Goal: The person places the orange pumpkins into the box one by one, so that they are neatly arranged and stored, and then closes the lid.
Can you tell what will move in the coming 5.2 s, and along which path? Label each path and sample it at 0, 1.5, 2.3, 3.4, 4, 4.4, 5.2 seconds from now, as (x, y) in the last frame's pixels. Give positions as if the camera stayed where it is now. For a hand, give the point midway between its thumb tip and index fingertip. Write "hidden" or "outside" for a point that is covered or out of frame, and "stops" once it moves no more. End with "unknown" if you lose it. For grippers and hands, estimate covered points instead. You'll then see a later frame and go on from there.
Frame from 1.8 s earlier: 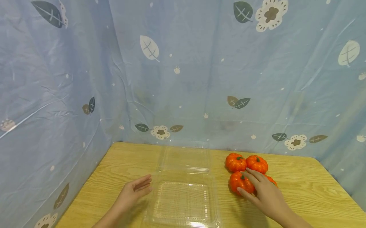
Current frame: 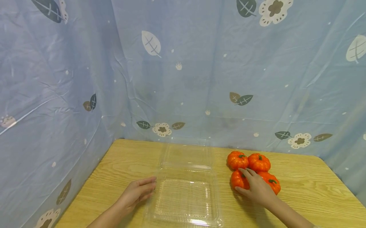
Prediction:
small orange pumpkin: (241, 181) (240, 179) (240, 178) (222, 171) (205, 171) (194, 168) (170, 179)
right hand: (238, 181) (235, 178) (235, 177) (216, 169) (200, 171) (188, 169) (163, 182)

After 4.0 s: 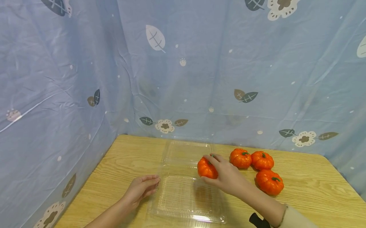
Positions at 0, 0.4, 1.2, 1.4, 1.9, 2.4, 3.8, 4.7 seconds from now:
small orange pumpkin: (209, 168) (197, 165) (173, 176) (171, 178) (171, 180) (171, 182) (175, 183) (175, 183)
right hand: (203, 168) (192, 166) (167, 178) (165, 181) (165, 183) (166, 185) (185, 181) (222, 184)

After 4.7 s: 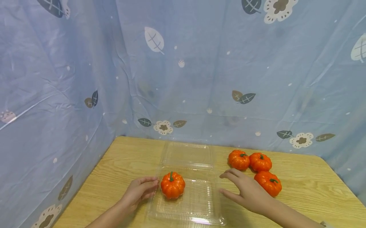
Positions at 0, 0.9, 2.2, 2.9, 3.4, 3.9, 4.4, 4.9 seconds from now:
right hand: (220, 186) (250, 186) (264, 180) (262, 183) (262, 183) (263, 183) (268, 181) (262, 179)

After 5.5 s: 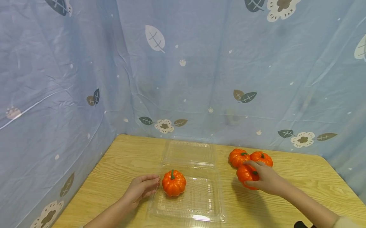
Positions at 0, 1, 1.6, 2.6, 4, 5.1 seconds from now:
small orange pumpkin: (249, 177) (225, 175) (205, 178) (198, 184) stops
right hand: (245, 175) (220, 175) (200, 179) (194, 188) (190, 186) (223, 178)

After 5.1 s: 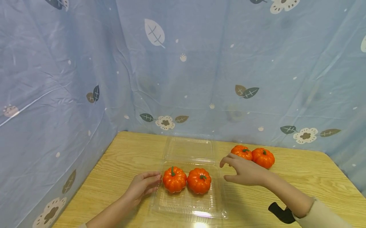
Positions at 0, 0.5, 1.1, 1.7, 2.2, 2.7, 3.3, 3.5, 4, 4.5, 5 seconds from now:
right hand: (224, 175) (233, 174) (244, 164) (245, 158) (242, 156) (240, 157) (238, 156) stops

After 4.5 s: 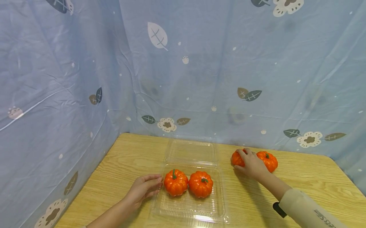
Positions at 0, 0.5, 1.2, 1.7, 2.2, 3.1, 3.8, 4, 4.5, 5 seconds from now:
small orange pumpkin: (241, 159) (240, 159) (238, 165) (228, 169) (205, 181) (182, 197) (177, 199) stops
right hand: (237, 160) (237, 160) (235, 166) (223, 169) (200, 181) (176, 196) (173, 195) (173, 194) (174, 193) (174, 196)

